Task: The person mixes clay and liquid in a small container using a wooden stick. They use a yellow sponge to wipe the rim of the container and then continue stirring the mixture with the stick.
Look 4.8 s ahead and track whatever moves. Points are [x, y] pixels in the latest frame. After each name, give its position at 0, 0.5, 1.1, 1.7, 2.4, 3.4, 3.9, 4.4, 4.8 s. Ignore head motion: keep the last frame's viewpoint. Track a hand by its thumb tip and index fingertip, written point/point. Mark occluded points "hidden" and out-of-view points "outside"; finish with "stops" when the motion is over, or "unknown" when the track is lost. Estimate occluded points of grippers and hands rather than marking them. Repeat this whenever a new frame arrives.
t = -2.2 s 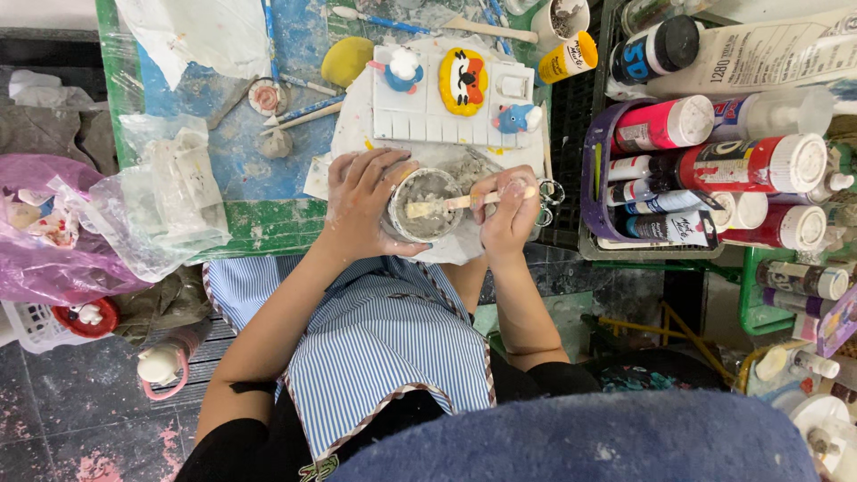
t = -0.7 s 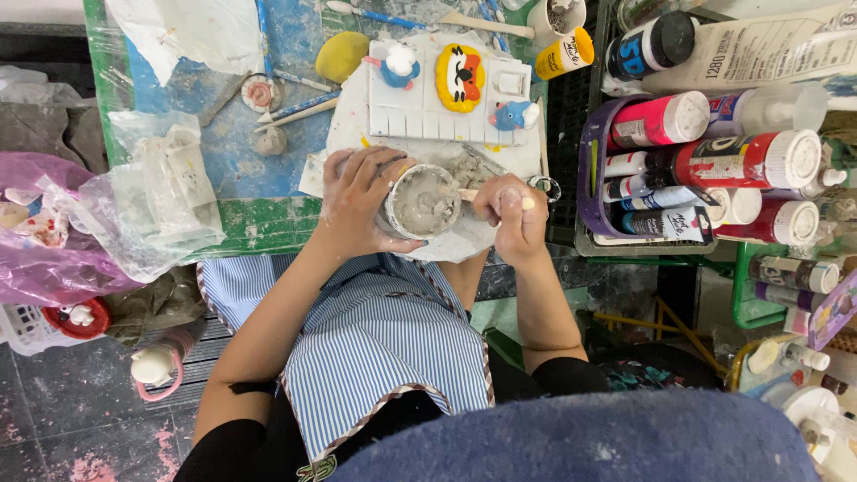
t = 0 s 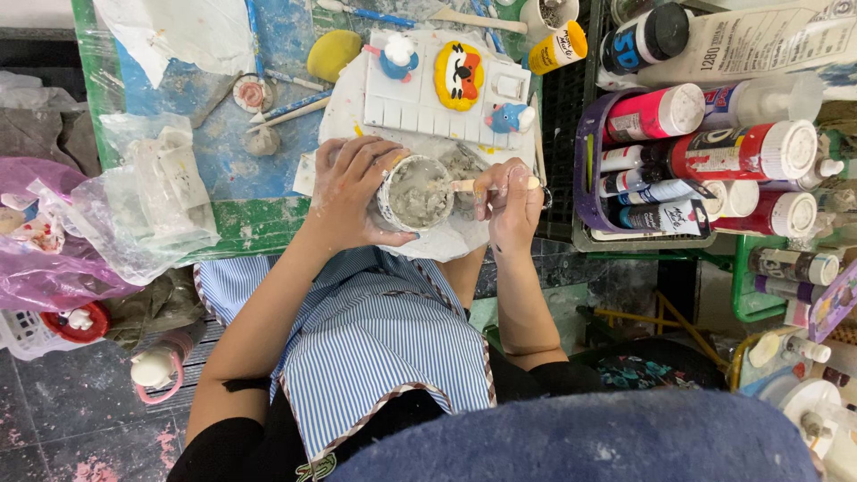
wooden stirring stick: [473, 186] [455, 197] [473, 190] [435, 170] [467, 194] [438, 188] [485, 207] [460, 204] [452, 202]
right hand: [523, 169]/[502, 191] [505, 207]/[480, 221] [549, 213]/[503, 212] [463, 113]/[444, 163] [541, 206]/[503, 231] [472, 178]/[460, 216] [568, 179]/[542, 235] [505, 168]/[501, 217] [482, 171]/[483, 222]

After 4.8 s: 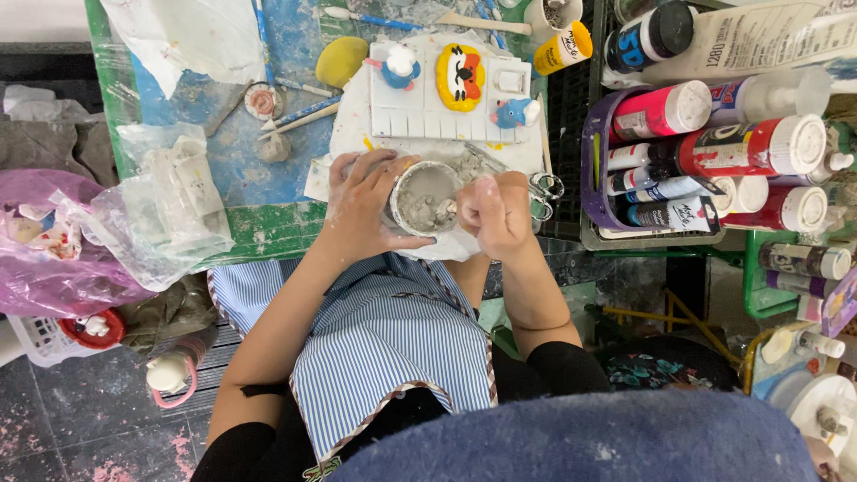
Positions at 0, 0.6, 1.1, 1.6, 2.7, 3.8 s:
wooden stirring stick: [457, 208] [458, 221] [466, 212] [478, 218] [498, 201] [482, 202]
right hand: [486, 177]/[488, 226] [515, 200]/[502, 244] [524, 176]/[511, 222] [545, 212]/[524, 245] [582, 199]/[535, 216] [555, 178]/[524, 216]

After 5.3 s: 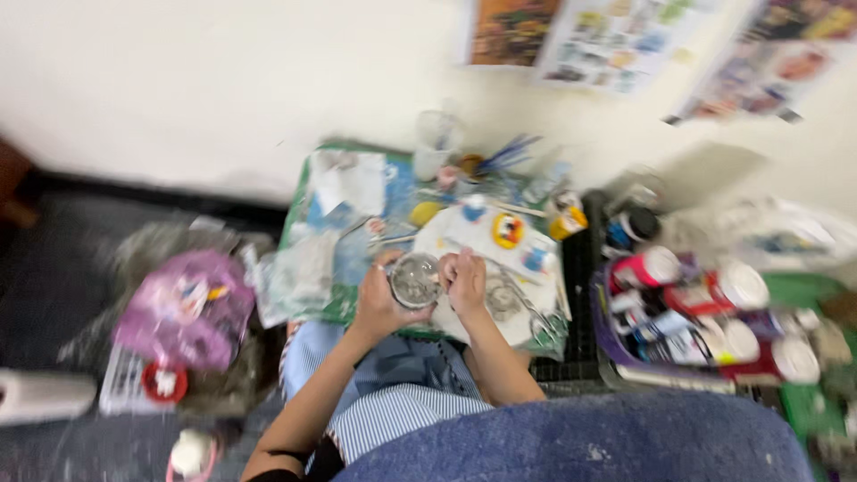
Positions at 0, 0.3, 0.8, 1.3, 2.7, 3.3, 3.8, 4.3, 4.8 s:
small white cup of grey clay slip: [415, 280] [324, 303] [195, 341] [194, 335] [586, 364] [589, 337] [589, 329] [537, 304] [529, 308]
wooden stirring stick: [435, 278] [343, 297] [215, 329] [211, 325] [608, 385] [604, 352] [602, 350] [552, 321] [544, 321]
left hand: [432, 304]/[396, 253] [351, 325]/[304, 278] [234, 348]/[146, 325] [236, 344]/[147, 320] [578, 394]/[603, 334] [581, 370]/[607, 310] [582, 361]/[608, 300] [535, 338]/[548, 270] [528, 341]/[539, 273]
right hand: [471, 253]/[459, 286] [354, 288]/[354, 296] [285, 299]/[278, 272] [301, 302]/[296, 281] [618, 387]/[624, 379] [672, 428]/[675, 431] [642, 410]/[647, 409] [633, 403]/[634, 396] [628, 403]/[629, 401]

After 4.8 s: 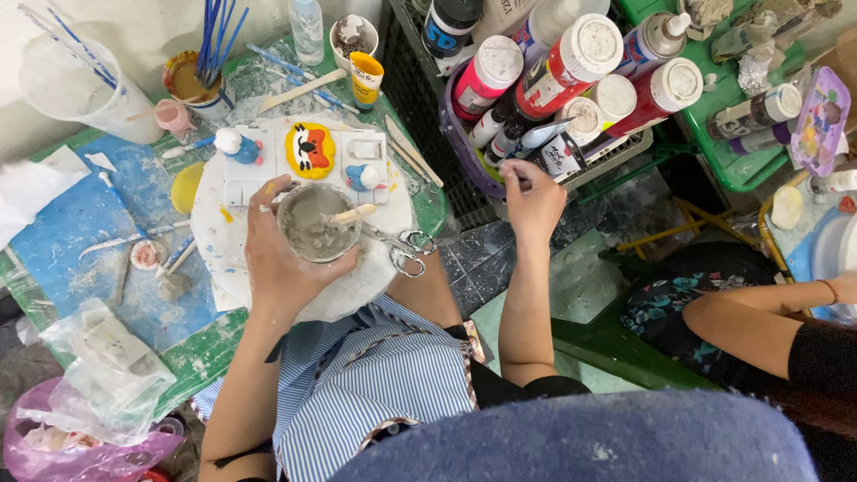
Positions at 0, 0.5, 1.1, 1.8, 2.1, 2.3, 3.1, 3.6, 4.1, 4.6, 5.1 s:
small white cup of grey clay slip: [319, 222] [336, 218] [334, 220] [264, 270] [260, 270] [267, 267] [276, 266] [276, 265] [275, 263] [294, 274] [293, 256]
wooden stirring stick: [347, 216] [368, 213] [369, 211] [283, 266] [283, 254] [275, 265] [274, 272] [255, 256] [258, 254] [303, 264] [313, 275]
left hand: [355, 248]/[284, 180] [369, 243]/[307, 174] [369, 244]/[300, 171] [303, 286]/[217, 241] [300, 285]/[214, 244] [308, 280]/[227, 243] [315, 282]/[248, 238] [316, 282]/[244, 237] [315, 281]/[248, 234] [329, 292]/[269, 245] [341, 267]/[259, 239]
right hand: [508, 164]/[508, 160] [501, 171]/[493, 161] [445, 197]/[433, 190] [307, 253]/[287, 258] [318, 232]/[317, 245] [303, 236]/[308, 249] [293, 254]/[297, 255] [261, 235]/[275, 246] [263, 212]/[275, 233] [305, 226]/[313, 239] [329, 279]/[332, 285]

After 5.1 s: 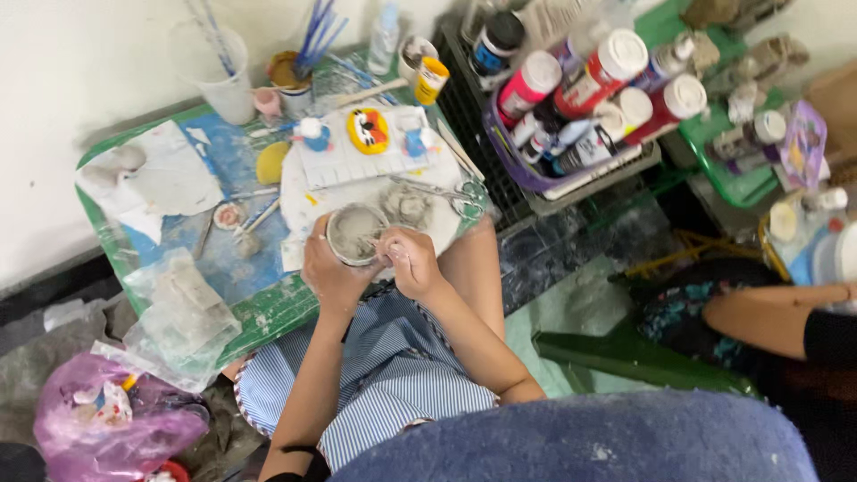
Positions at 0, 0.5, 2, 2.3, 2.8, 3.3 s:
small white cup of grey clay slip: [355, 234] [365, 244] [331, 223] [332, 225] [342, 220] [343, 218]
wooden stirring stick: [378, 242] [390, 239] [342, 206] [337, 215] [362, 214] [361, 208]
left hand: [391, 251]/[331, 215] [399, 254]/[349, 220] [364, 236]/[308, 201] [362, 236]/[313, 204] [375, 234]/[320, 201] [374, 228]/[320, 204]
right hand: [392, 246]/[389, 256] [403, 229]/[393, 226] [340, 204]/[342, 201] [332, 219]/[337, 214] [372, 210]/[372, 213] [383, 182]/[377, 186]

